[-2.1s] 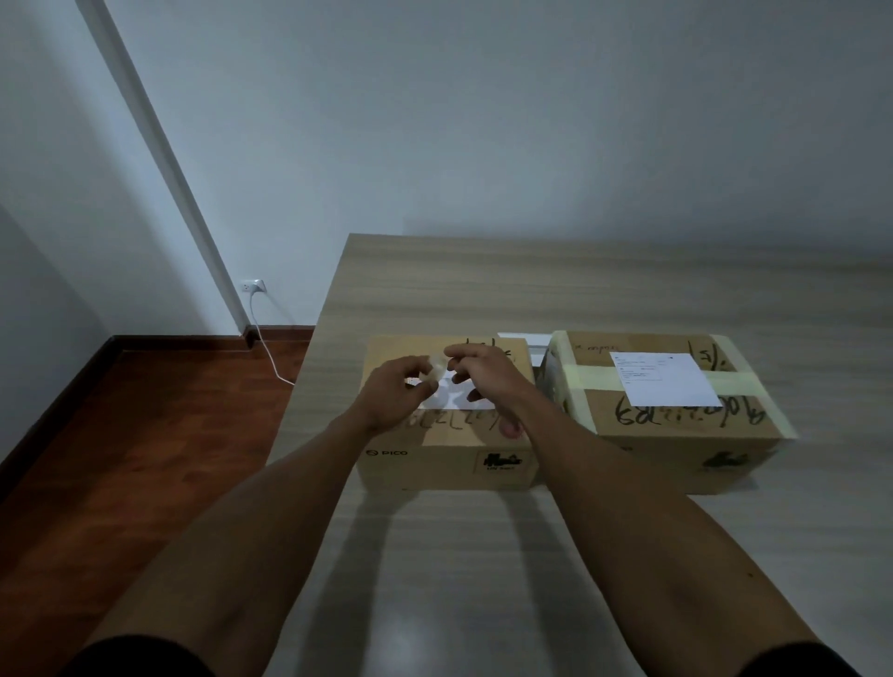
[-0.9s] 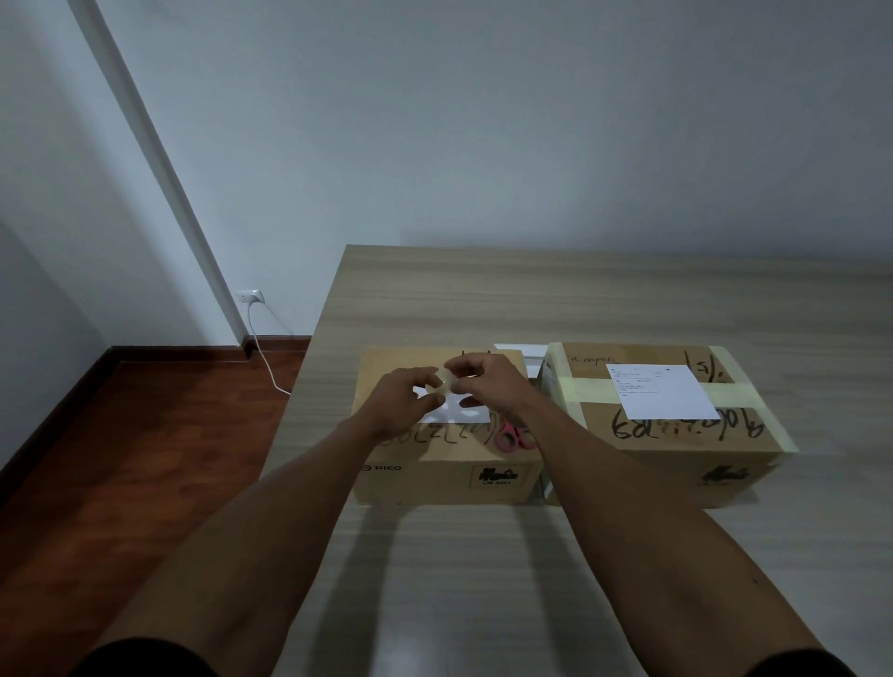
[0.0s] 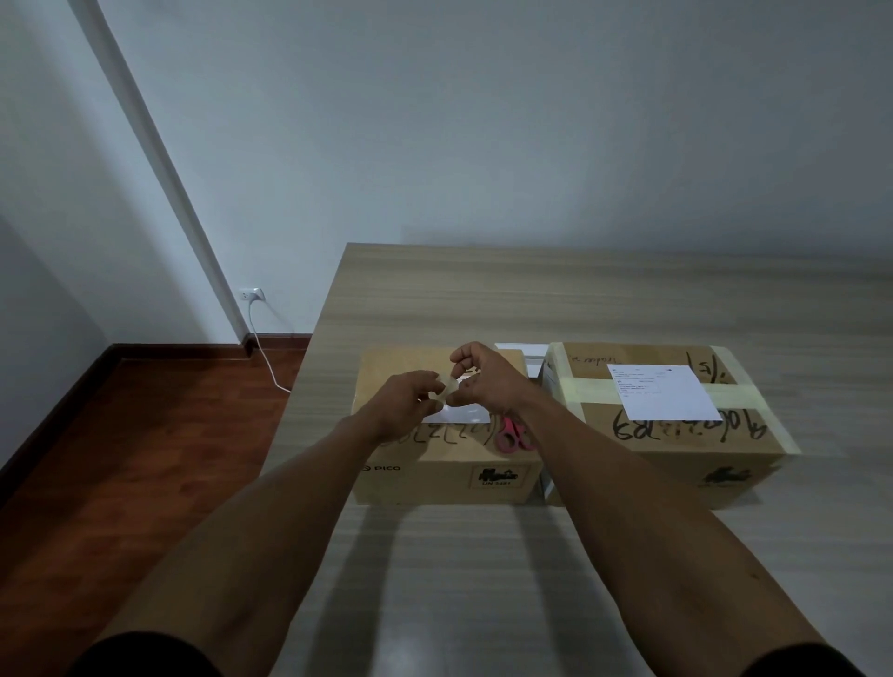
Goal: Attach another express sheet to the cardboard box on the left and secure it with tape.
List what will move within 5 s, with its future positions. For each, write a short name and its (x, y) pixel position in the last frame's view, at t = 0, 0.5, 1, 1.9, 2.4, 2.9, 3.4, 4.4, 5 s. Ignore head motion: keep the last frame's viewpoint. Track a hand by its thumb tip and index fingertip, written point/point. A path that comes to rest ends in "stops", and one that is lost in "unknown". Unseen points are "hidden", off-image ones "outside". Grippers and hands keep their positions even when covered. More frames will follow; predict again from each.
left hand: (434, 406)/(436, 390) (435, 402)/(435, 382) (430, 408)/(433, 391) (426, 405)/(432, 383) (432, 403)/(435, 391) (448, 393)/(441, 394) (448, 366)/(423, 394) (451, 380)/(448, 377) (457, 365)/(451, 374)
right hand: (450, 403)/(453, 363) (448, 400)/(452, 359) (445, 403)/(448, 362) (442, 404)/(447, 360) (460, 371)/(457, 378) (483, 381)/(467, 375) (476, 342)/(470, 352) (462, 343)/(474, 356) (458, 337)/(463, 344)

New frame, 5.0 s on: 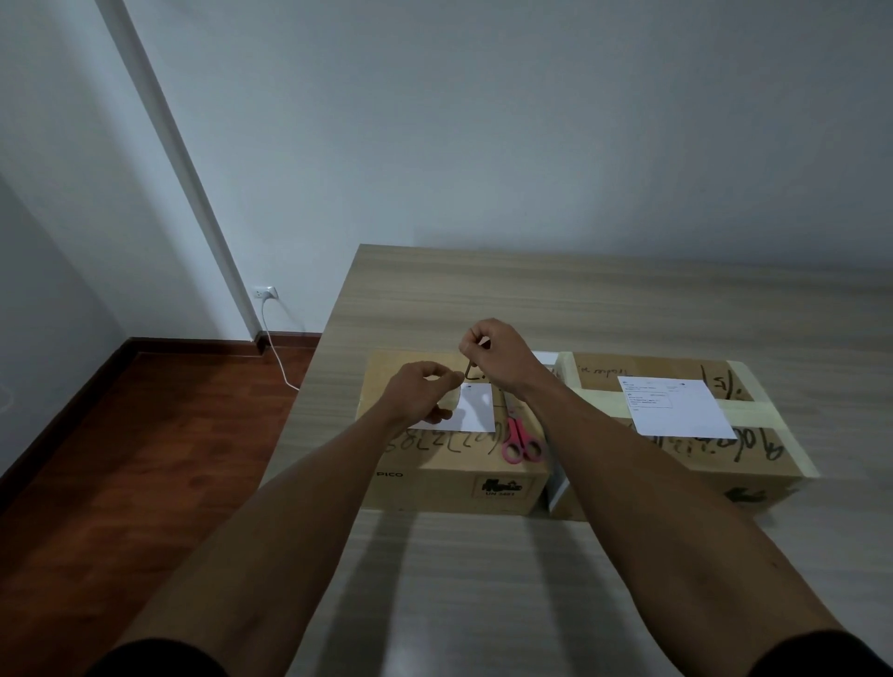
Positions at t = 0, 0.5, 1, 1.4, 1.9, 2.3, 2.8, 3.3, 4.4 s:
pink-handled scissors: (515, 427) (515, 427) (515, 427) (515, 427) (515, 427) (516, 441) (509, 427) (493, 401) (502, 407)
small roll of clear tape: (448, 398) (451, 399) (455, 407) (454, 407) (450, 417) (453, 417) (446, 421) (421, 407) (439, 416)
left hand: (462, 373)/(456, 381) (465, 385)/(455, 365) (470, 394)/(458, 346) (468, 399)/(460, 345) (463, 409)/(462, 355) (465, 409)/(459, 360) (456, 415)/(455, 367) (433, 397)/(434, 351) (449, 413)/(467, 366)
right hand: (465, 344)/(469, 352) (465, 343)/(469, 348) (468, 336)/(470, 344) (468, 333)/(468, 339) (481, 351)/(492, 343) (512, 423)/(520, 425) (515, 446)/(526, 433) (500, 415)/(532, 418) (513, 423)/(529, 427)

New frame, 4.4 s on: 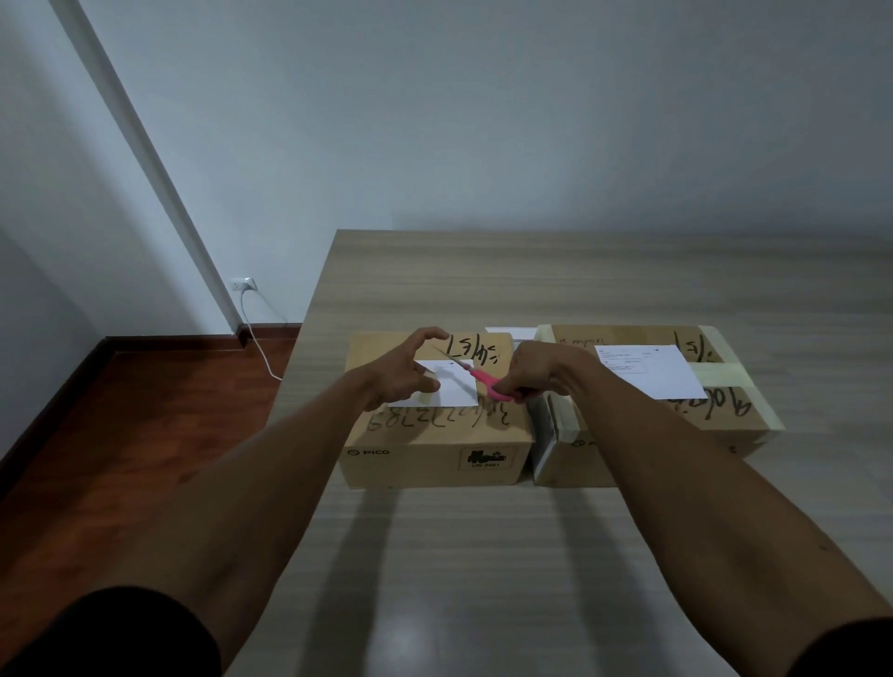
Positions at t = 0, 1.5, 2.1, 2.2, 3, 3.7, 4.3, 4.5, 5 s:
pink-handled scissors: (481, 377) (491, 404) stops
left hand: (432, 388)/(447, 341) (422, 326)/(442, 324) (430, 330)/(444, 330) (430, 336)/(444, 328) (410, 365)/(447, 335) (407, 372)/(449, 325) (412, 373)/(446, 320) (433, 360)/(451, 322) (441, 338)/(453, 336)
right hand: (495, 395)/(510, 398) (448, 335)/(450, 308) (452, 330)/(448, 315) (456, 331)/(447, 316) (449, 349)/(453, 318) (451, 348)/(449, 319) (452, 336)/(455, 321) (457, 336)/(458, 317) (445, 335)/(450, 316)

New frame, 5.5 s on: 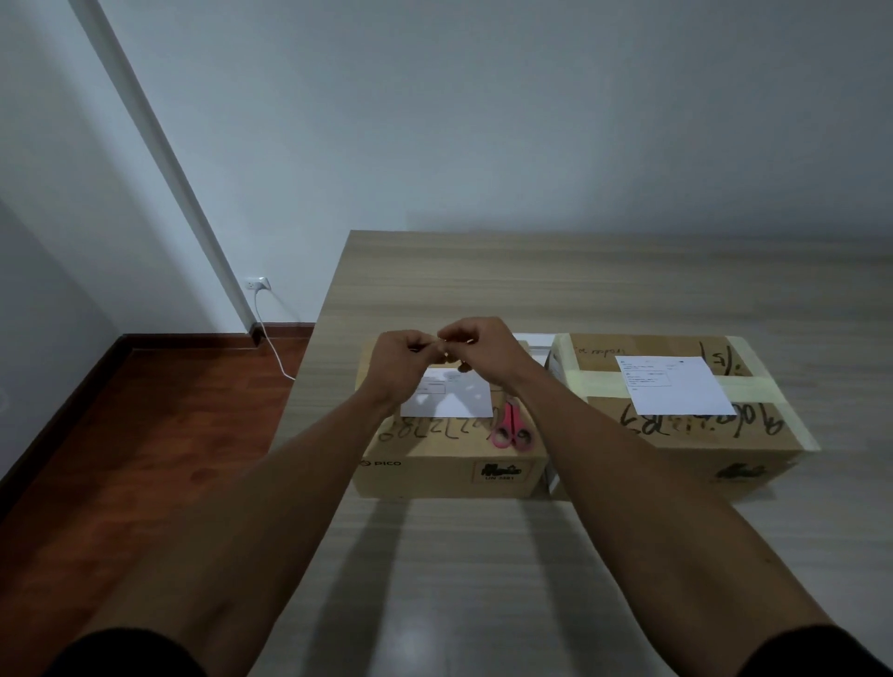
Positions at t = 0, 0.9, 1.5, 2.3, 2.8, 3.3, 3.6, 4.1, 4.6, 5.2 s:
piece of clear tape: (442, 346) (455, 347) (465, 353) (442, 358) (433, 353) (431, 359) (443, 364) (451, 362) hidden hidden
left hand: (440, 348)/(444, 349) (433, 334)/(466, 345) (452, 339)/(480, 362) (425, 328)/(454, 370) (416, 311)/(445, 371) (410, 309)/(449, 371) (410, 316)/(448, 376) (432, 335)/(455, 363) (423, 365)/(414, 375) (383, 439)/(380, 403)
right hand: (449, 347)/(442, 339) (460, 344)/(453, 348) (475, 358)/(471, 366) (444, 378)/(435, 349) (440, 379)/(429, 350) (445, 373)/(433, 349) (441, 363)/(443, 356) (456, 365)/(463, 372) (480, 373)/(465, 370) (443, 452)/(441, 457)

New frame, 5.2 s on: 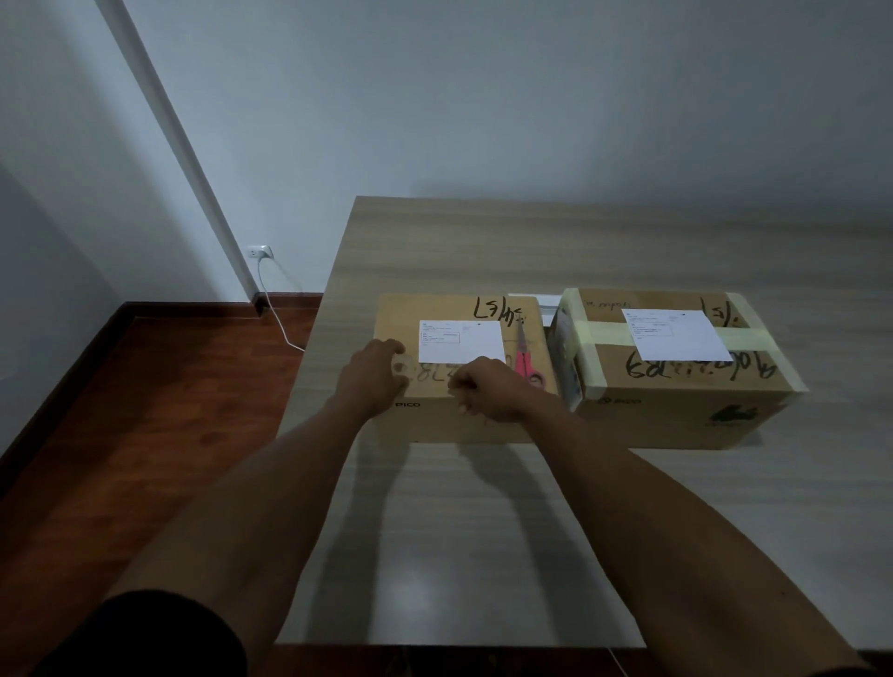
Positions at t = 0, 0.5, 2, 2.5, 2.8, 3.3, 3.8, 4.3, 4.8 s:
small roll of clear tape: (400, 366) (412, 376) (451, 363) (461, 349) (457, 346) (465, 352) (457, 358) (471, 355) (460, 360)
left hand: (405, 381)/(400, 349) (411, 386)/(405, 346) (469, 341)/(458, 347) (473, 334)/(458, 342) (468, 328)/(458, 311) (477, 337)/(473, 308) (468, 346)/(470, 319) (481, 346)/(477, 314) (467, 357)/(467, 321)
right hand: (462, 392)/(459, 397) (450, 417)/(463, 419) (477, 318)/(481, 334) (472, 298)/(476, 309) (466, 297)/(469, 305) (468, 301)/(466, 296) (497, 317)/(496, 316) (508, 387)/(531, 373) (517, 385)/(533, 374)

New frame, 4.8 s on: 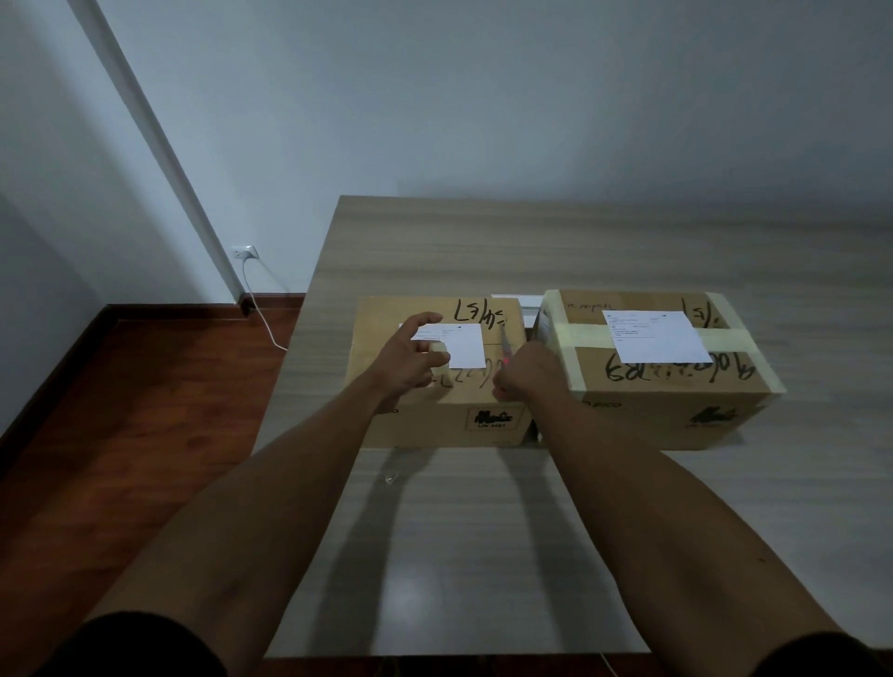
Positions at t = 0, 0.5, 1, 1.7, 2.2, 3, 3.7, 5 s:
pink-handled scissors: (508, 355) (499, 334) (485, 300) (491, 326) (482, 324) (494, 316) (503, 357) (508, 369)
small roll of clear tape: (437, 366) (423, 344) (418, 326) (410, 328) (426, 339) (435, 348) hidden hidden
left hand: (445, 362)/(444, 325) (434, 336)/(429, 301) (426, 319)/(423, 285) (418, 321)/(416, 280) (436, 333)/(445, 293) (444, 340)/(451, 293) (377, 361)/(400, 308) (438, 338)/(446, 279)
right hand: (496, 390)/(513, 378) (491, 356)/(513, 356) (473, 323)/(498, 329) (507, 350)/(510, 352) (500, 352)/(508, 351) (502, 339)/(517, 343) (503, 386)/(510, 379) (456, 287)/(460, 300)

